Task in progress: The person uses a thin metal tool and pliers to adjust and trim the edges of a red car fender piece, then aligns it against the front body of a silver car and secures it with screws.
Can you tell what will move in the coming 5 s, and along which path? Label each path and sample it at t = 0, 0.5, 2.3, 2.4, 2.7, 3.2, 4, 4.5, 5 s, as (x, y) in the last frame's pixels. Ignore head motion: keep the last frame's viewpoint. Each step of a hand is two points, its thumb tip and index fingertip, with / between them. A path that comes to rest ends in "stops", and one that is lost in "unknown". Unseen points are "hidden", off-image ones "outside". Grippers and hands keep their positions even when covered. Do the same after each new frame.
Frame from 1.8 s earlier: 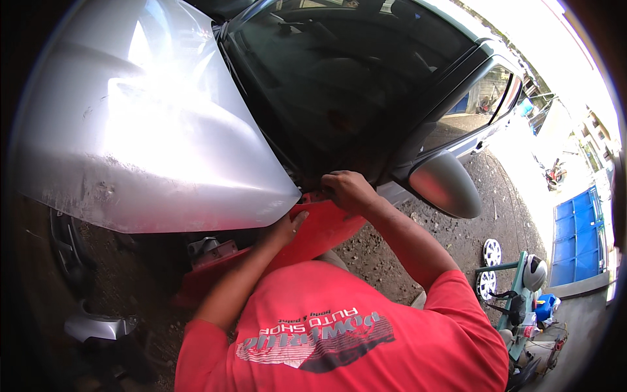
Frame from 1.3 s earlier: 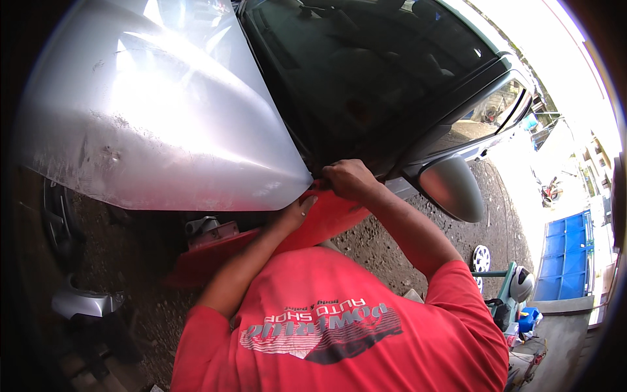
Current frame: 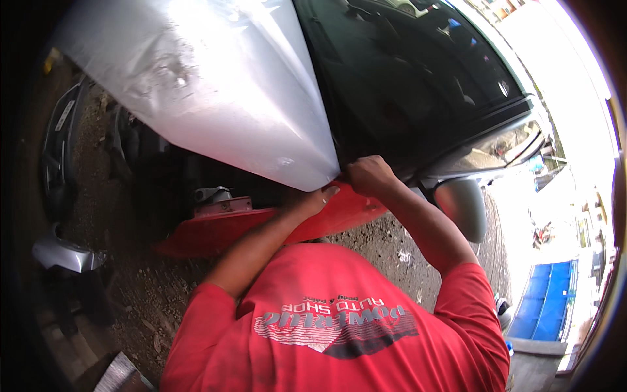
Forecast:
red car fender: (299, 228) (247, 226) (234, 227) (234, 227) (248, 235) stops
thin metal tool: hidden hidden (247, 241) (246, 238) (236, 189) (222, 198) (219, 195) stops
left hand: (340, 190)/(332, 175) (338, 193)/(332, 181) (240, 236)/(244, 234) (243, 239)/(245, 236) (220, 217)/(195, 201) (225, 215)/(208, 192) stops
right hand: (354, 179)/(356, 178) (360, 176)/(362, 175) (252, 237)/(254, 231) (255, 236)/(257, 231) (247, 199)/(251, 197) (238, 198)/(242, 195) (235, 198)/(241, 194) (238, 198)/(243, 193) (232, 200)/(238, 195)

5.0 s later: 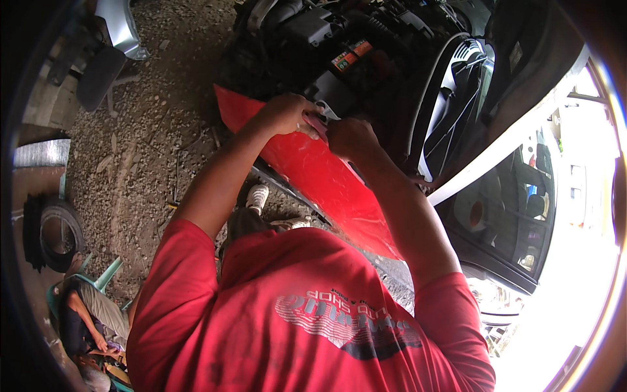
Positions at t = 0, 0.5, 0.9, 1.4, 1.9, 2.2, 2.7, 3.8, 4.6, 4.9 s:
left hand: (313, 139)/(323, 112) (314, 139)/(322, 111) (314, 139)/(321, 111) (313, 139)/(321, 110) (313, 139)/(321, 111) (314, 139)/(320, 105) (312, 140)/(317, 99) stops
right hand: (330, 137)/(336, 139) (333, 137)/(336, 141) (333, 139)/(336, 140) (335, 142)/(338, 143) (334, 139)/(337, 142) (335, 141)/(336, 142) (332, 140)/(336, 143) (332, 138)/(336, 141) (337, 114)/(340, 111) (329, 139)/(331, 136)

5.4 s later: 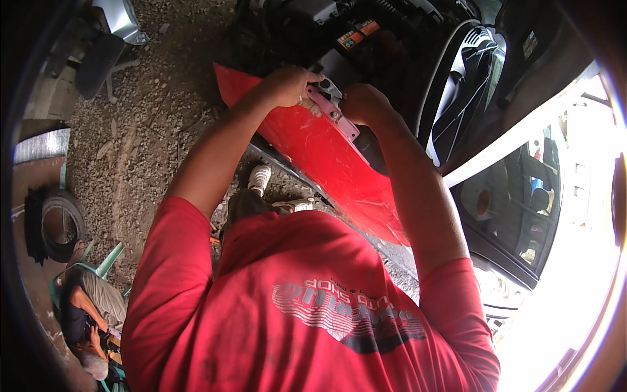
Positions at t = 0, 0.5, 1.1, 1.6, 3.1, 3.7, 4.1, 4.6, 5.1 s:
red car fender: (316, 150) (316, 150) (305, 142) (320, 147) (369, 188) (374, 192) (397, 202) (391, 200) (383, 196)
left hand: (313, 116)/(320, 77) (314, 116)/(322, 77) (317, 87)/(311, 56) (309, 51)/(299, 59) (378, 166)/(370, 157) (381, 157)/(381, 142) (379, 247)/(382, 244) (368, 232)/(371, 231) (374, 223)/(380, 217)
right hand: (345, 107)/(348, 108) (338, 121)/(341, 118) (326, 147)/(334, 140) (353, 210)/(356, 206) (365, 222)/(364, 224) (369, 217)/(375, 221) (352, 218)/(359, 214) (312, 246)/(313, 241) (333, 256)/(330, 254)

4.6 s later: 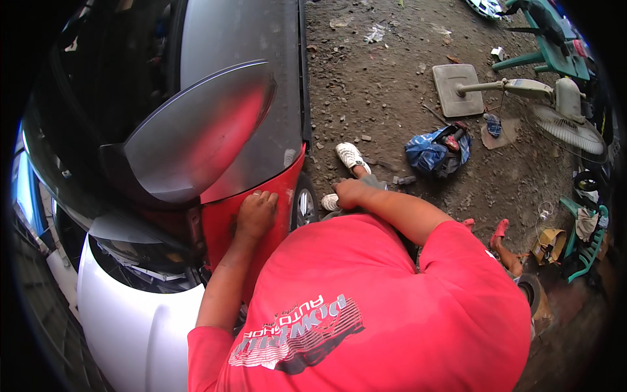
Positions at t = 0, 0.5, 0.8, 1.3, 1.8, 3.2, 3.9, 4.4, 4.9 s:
red car fender: (235, 240) (240, 241) (247, 247) (251, 251) (253, 248) (259, 250) (267, 284) stops
left hand: (276, 205)/(273, 203) (262, 256)/(253, 248) (234, 257)/(211, 257) (230, 254)/(215, 255) (251, 270)/(232, 281) (234, 268)/(233, 273) (235, 296)/(228, 297) (226, 302)/(221, 303) (177, 273)/(173, 271)
right hand: (340, 204)/(338, 192) (333, 190)/(336, 182) (259, 219)/(266, 212) (243, 225)/(249, 219) (254, 220)/(257, 216) (267, 216)/(264, 207) (207, 245)/(205, 234) (207, 243)/(203, 230) (204, 234)/(206, 223)

